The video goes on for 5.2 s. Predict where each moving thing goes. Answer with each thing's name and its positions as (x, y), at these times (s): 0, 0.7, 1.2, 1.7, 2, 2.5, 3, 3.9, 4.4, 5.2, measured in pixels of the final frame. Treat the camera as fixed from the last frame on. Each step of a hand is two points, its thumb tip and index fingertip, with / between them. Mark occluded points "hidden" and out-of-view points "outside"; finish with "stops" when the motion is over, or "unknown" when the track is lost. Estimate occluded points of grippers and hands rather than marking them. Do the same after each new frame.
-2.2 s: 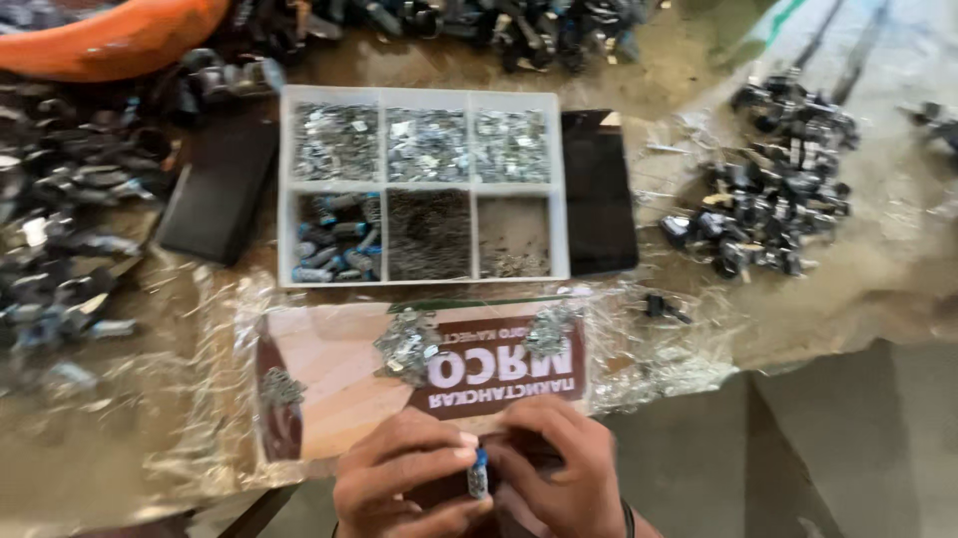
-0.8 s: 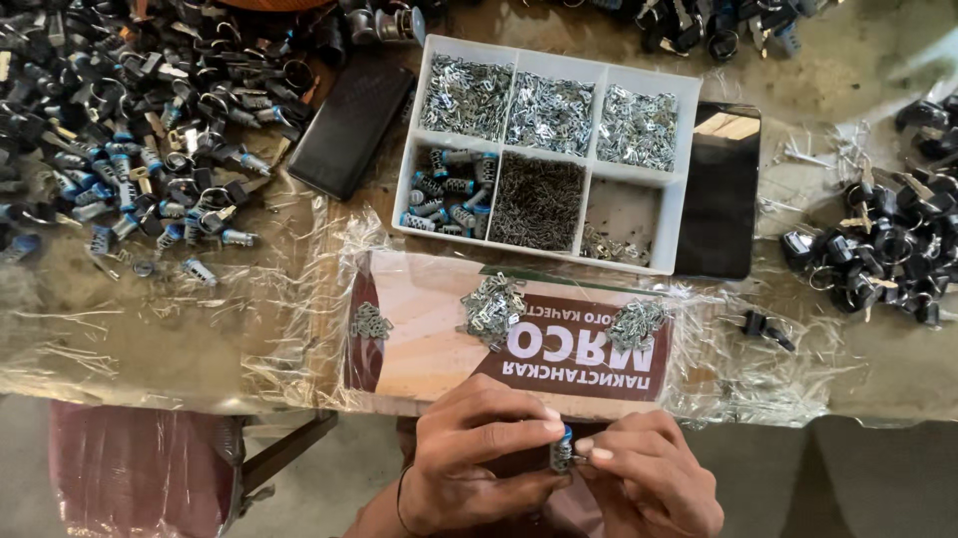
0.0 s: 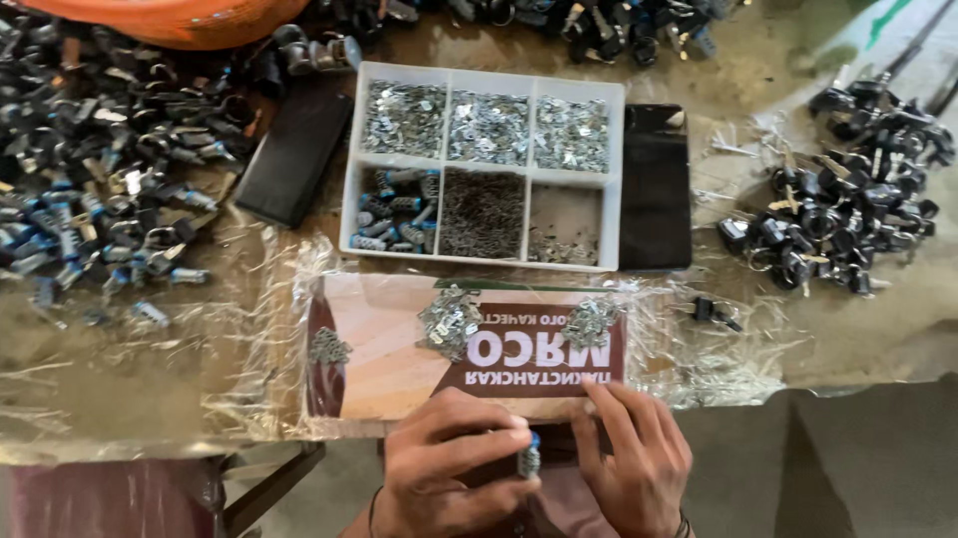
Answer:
grey lock cylinder with blue cap: (530, 456) (546, 453) (543, 445) (548, 435) (555, 439) (535, 414) (546, 406) (535, 423) (519, 423) (531, 423)
black-headed keys on a ring: (713, 314) (713, 314) (713, 314) (713, 314) (713, 314) (713, 314) (635, 411) (596, 425) (562, 430) (564, 421)
left hand: (530, 482)/(521, 431) (543, 478)/(537, 424) (542, 471)/(534, 417) (546, 453)/(541, 412) (550, 460)/(547, 410) (516, 426)/(531, 402) (539, 417)/(549, 395) (527, 428)/(532, 412) (503, 425)/(515, 419) (522, 436)/(524, 412)
right hand: (568, 413)/(589, 384) (583, 443)/(594, 427) (555, 461)/(571, 447) (550, 453)/(564, 435) (566, 448)/(566, 412) (688, 338)/(719, 313) (626, 423)/(634, 400) (582, 437)/(593, 408) (550, 441)/(566, 415) (553, 437)/(556, 406)

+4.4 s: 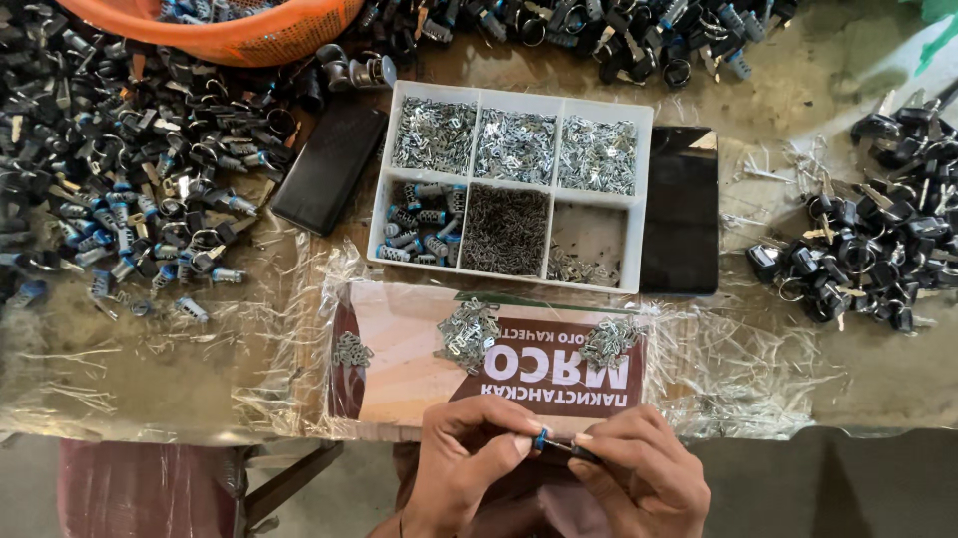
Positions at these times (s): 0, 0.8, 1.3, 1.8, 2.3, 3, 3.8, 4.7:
black-headed keys on a ring: hidden hidden hidden hidden hidden (703, 378) (657, 394) (727, 313)
left hand: (520, 441)/(532, 436) (539, 453)/(542, 429) (531, 457)/(542, 436) (439, 400)/(430, 385) (454, 386)/(445, 364) (561, 416)/(568, 378) (498, 383)/(503, 362) (424, 221)/(428, 208)
right hand: (567, 461)/(584, 436) (570, 456)/(575, 425) (569, 451)/(571, 430) (686, 204)/(710, 129) (846, 230)/(895, 195) (700, 392)/(708, 369) (644, 403)/(649, 376) (709, 317)/(730, 302)

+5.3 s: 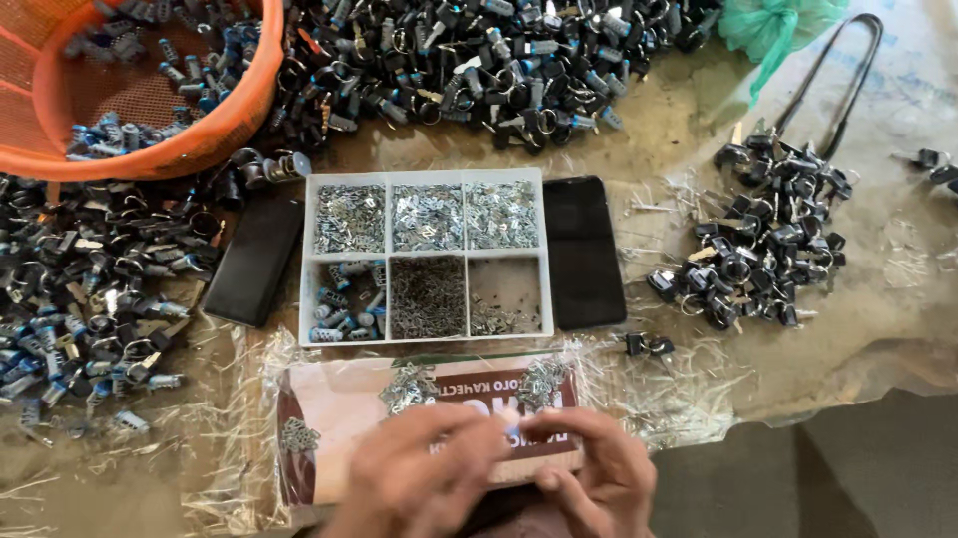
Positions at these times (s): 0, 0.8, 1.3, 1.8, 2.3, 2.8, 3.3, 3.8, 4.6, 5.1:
grey lock cylinder with blue cap: (512, 438) (442, 322) (437, 315) (439, 323) (439, 326) (441, 324) (440, 328) (444, 331) (444, 323) (434, 314)
left hand: (480, 454)/(499, 414) (445, 345)/(421, 300) (448, 338)/(417, 298) (452, 344)/(418, 306) (456, 346)/(419, 308) (456, 345)/(423, 310) (453, 348)/(428, 309) (456, 354)/(425, 314) (455, 350)/(427, 310) (447, 336)/(418, 296)
right hand: (543, 465)/(558, 415) (446, 301)/(442, 275) (475, 305)/(473, 294) (471, 316)/(470, 319) (464, 317)/(472, 322) (484, 319)/(480, 325) (472, 327)/(474, 322) (488, 330)/(485, 337) (472, 305)/(473, 282) (468, 299)/(464, 287)

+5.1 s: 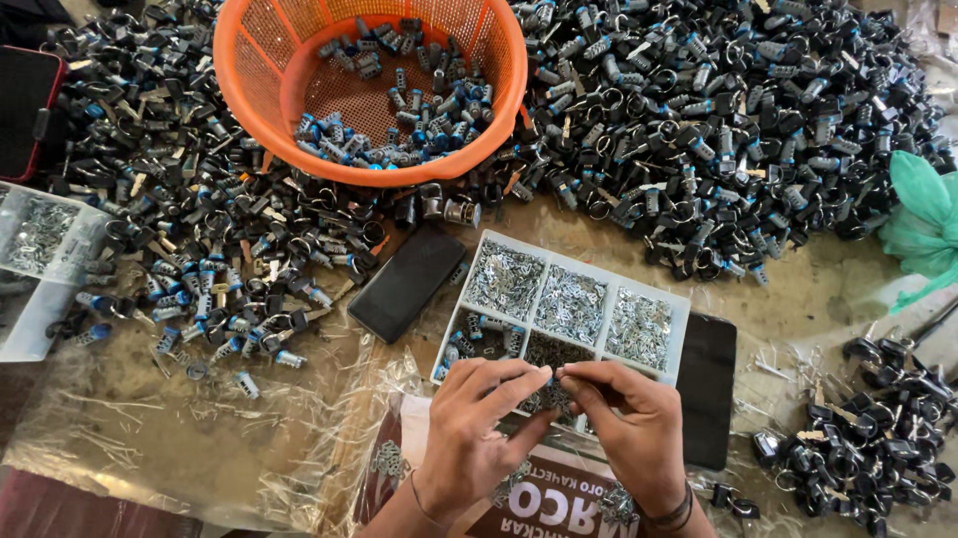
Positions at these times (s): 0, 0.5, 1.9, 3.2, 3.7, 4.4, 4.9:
grey lock cylinder with blue cap: (548, 392) (548, 396) (561, 402) (550, 398) (550, 400) (525, 445) (372, 485)
left hand: (549, 415)/(543, 372) (553, 415)/(545, 373) (557, 424)/(557, 383) (556, 415)/(543, 374) (555, 417)/(544, 376) (528, 465)/(527, 417) (391, 514)/(347, 460)
right hand: (568, 382)/(567, 369) (564, 396)/(564, 391) (578, 391)/(589, 373) (569, 396)/(573, 406) (572, 401)/(574, 402) (539, 453)/(538, 425) (449, 533)/(454, 502)

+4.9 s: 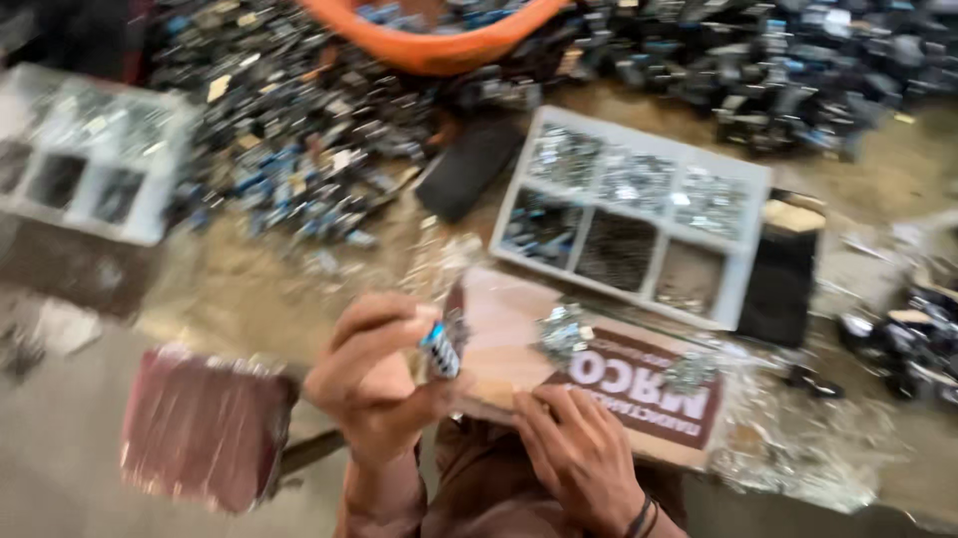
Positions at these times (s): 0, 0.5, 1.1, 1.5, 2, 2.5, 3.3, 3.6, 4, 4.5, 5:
grey lock cylinder with blue cap: (442, 350) (464, 429) (588, 471) (608, 472) (615, 478) (552, 438) (573, 471) (601, 477) (576, 459) (528, 436) (567, 457)
left hand: (460, 378)/(418, 324) (479, 449)/(448, 403) (590, 502)/(587, 447) (602, 500)/(608, 443) (603, 496)/(621, 450) (555, 464)/(550, 413) (574, 493)/(574, 443) (592, 502)/(599, 448) (577, 483)/(571, 429) (536, 462)/(524, 409) (572, 480)/(566, 428)
right hand: (512, 424)/(516, 395) (530, 419)/(536, 385) (605, 488)/(619, 476) (620, 480)/(636, 474) (622, 490)/(631, 469) (566, 420)/(586, 373) (612, 510)/(614, 494) (617, 499)/(648, 490) (603, 453)/(610, 435) (642, 442)/(666, 427) (639, 482)/(695, 436)

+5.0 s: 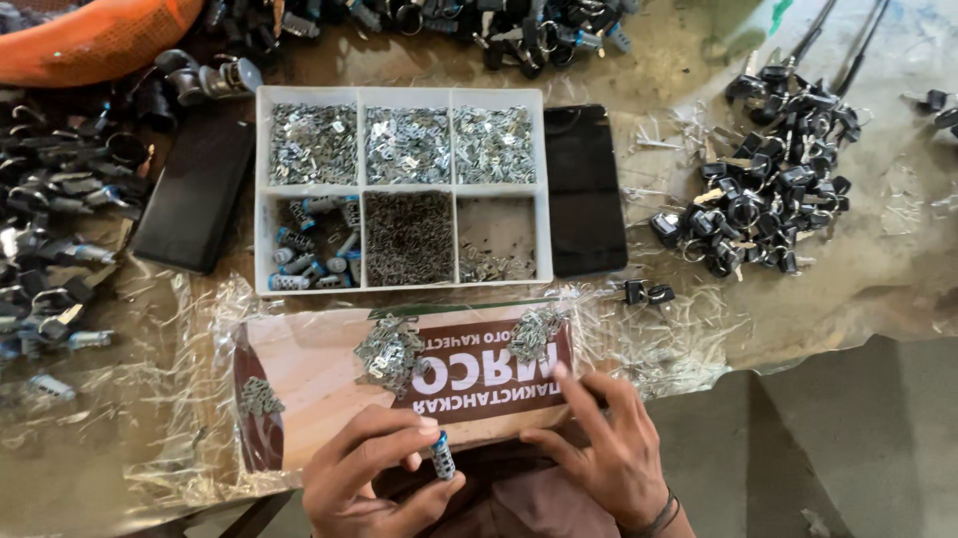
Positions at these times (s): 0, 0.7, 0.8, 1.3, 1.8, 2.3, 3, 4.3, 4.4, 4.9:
grey lock cylinder with blue cap: (442, 456) (496, 460) (496, 462) (495, 463) (499, 468) (504, 460) (500, 458) (363, 480) (399, 474) (488, 466)
left hand: (456, 474)/(429, 429) (496, 486)/(486, 433) (497, 489)/(486, 435) (500, 488)/(487, 437) (497, 487)/(489, 443) (506, 480)/(497, 431) (502, 485)/(491, 438) (383, 496)/(347, 459) (413, 488)/(381, 448) (488, 491)/(474, 439)
right hand: (532, 431)/(565, 368) (531, 467)/(544, 458) (521, 460)/(534, 450) (530, 460)/(528, 442) (519, 464)/(519, 449) (523, 455)/(533, 445) (530, 439)/(527, 416) (478, 472)/(451, 437) (486, 471)/(463, 462) (514, 463)/(522, 453)

